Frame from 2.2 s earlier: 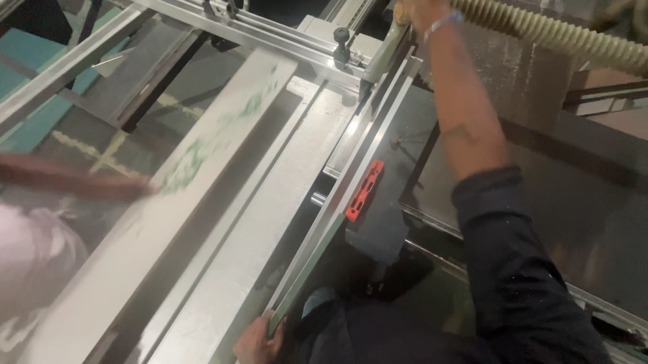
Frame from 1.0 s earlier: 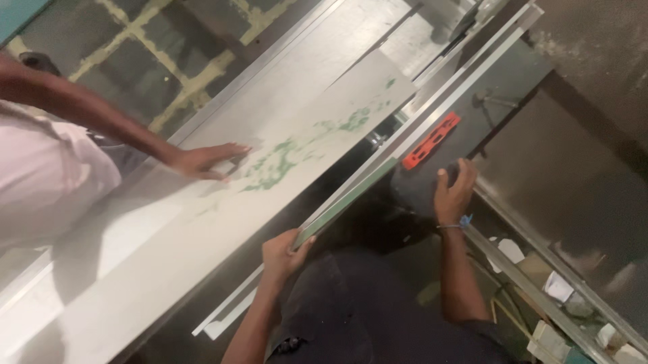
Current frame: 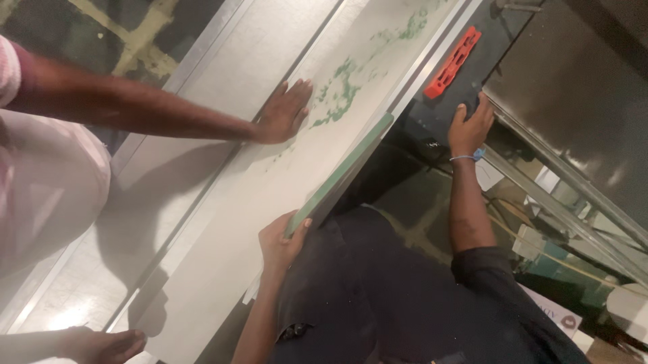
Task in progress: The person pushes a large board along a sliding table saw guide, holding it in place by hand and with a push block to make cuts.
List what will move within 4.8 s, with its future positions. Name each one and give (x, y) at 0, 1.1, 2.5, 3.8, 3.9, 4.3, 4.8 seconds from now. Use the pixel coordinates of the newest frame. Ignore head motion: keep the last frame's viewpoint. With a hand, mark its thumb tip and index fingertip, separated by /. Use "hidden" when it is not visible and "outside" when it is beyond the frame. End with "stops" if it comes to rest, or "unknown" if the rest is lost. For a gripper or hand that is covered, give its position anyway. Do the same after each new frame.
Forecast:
green wooden push stick: (339, 175) (291, 206) (253, 247) outside outside outside (358, 117)
left hand: (308, 219)/(298, 211) (263, 257)/(252, 246) (222, 294)/(207, 285) (450, 5)/(428, 16) outside/(435, 7) outside (346, 163)/(334, 161)
right hand: (461, 107)/(481, 93) (464, 114)/(483, 101) (459, 109)/(462, 106) (457, 118)/(479, 101) (456, 119)/(479, 100) (448, 128)/(472, 110) (438, 118)/(457, 98)

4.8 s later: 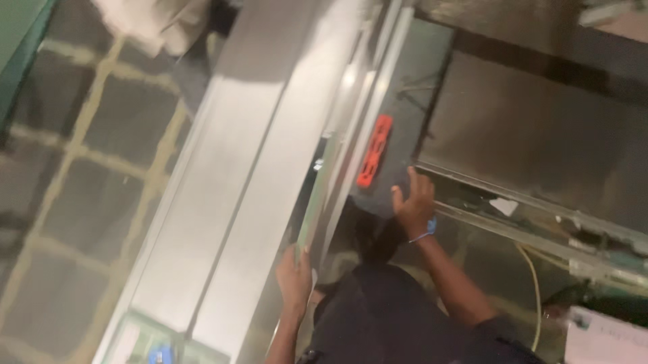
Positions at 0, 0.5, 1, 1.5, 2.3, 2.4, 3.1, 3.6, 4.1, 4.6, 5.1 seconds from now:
green wooden push stick: (317, 197) (307, 232) (319, 233) (323, 233) (329, 227) (330, 228) (335, 232) stops
left hand: (307, 245)/(299, 242) (290, 281)/(283, 272) (295, 286)/(289, 271) (303, 280)/(296, 266) (308, 276)/(297, 263) (308, 276)/(298, 263) (312, 278)/(302, 266) stops
right hand: (398, 189)/(413, 169) (424, 184)/(442, 172) (421, 185)/(439, 171) (422, 180)/(440, 166) (427, 177)/(445, 163) stops

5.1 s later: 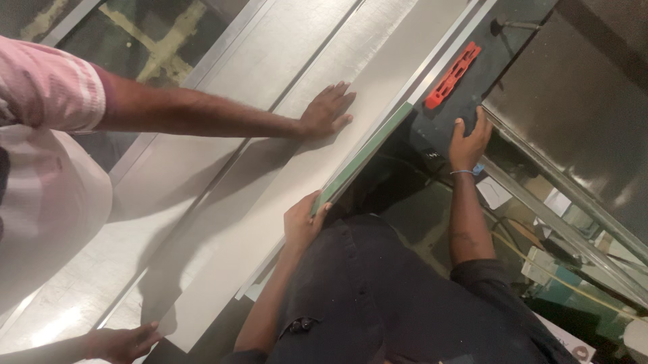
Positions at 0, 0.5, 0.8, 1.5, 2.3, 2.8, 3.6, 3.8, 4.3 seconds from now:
green wooden push stick: (361, 158) (359, 154) (353, 149) (301, 187) (322, 152) (381, 84) outside outside (418, 61)
left hand: (330, 204)/(320, 192) (324, 200)/(316, 190) (319, 200)/(311, 191) (275, 243)/(260, 232) (294, 193)/(284, 181) (356, 127)/(346, 122) outside outside (388, 111)/(381, 104)
right hand: (459, 121)/(480, 107) (460, 121)/(479, 107) (460, 122)/(480, 107) (455, 126)/(471, 110) (452, 128)/(468, 108) (453, 128)/(470, 109) (458, 133)/(478, 115) (456, 136)/(476, 120) (448, 142)/(468, 124)

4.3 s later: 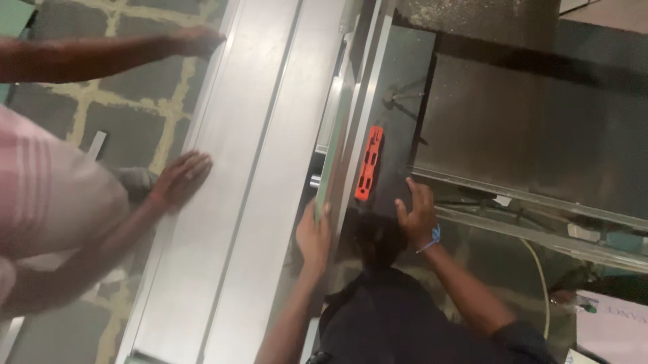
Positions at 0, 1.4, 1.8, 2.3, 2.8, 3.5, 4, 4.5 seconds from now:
green wooden push stick: (333, 152) (330, 255) (331, 253) stops
left hand: (326, 206)/(319, 199) (313, 308)/(301, 295) stops

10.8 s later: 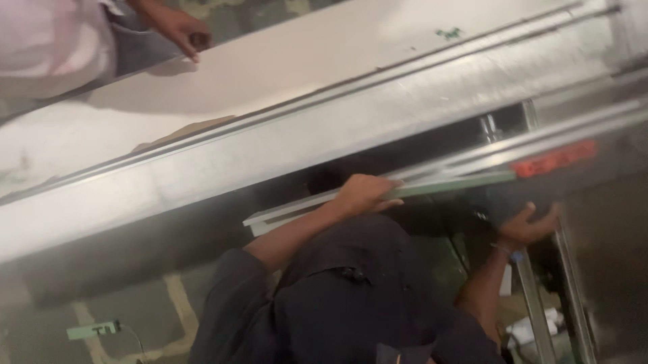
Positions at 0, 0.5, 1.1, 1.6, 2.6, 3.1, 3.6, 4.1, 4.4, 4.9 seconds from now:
right hand: (534, 200)/(563, 200) (539, 208)/(568, 208) (534, 201)/(561, 200) (595, 259)/(601, 238) (527, 199)/(551, 198) (529, 204)/(555, 203) stops

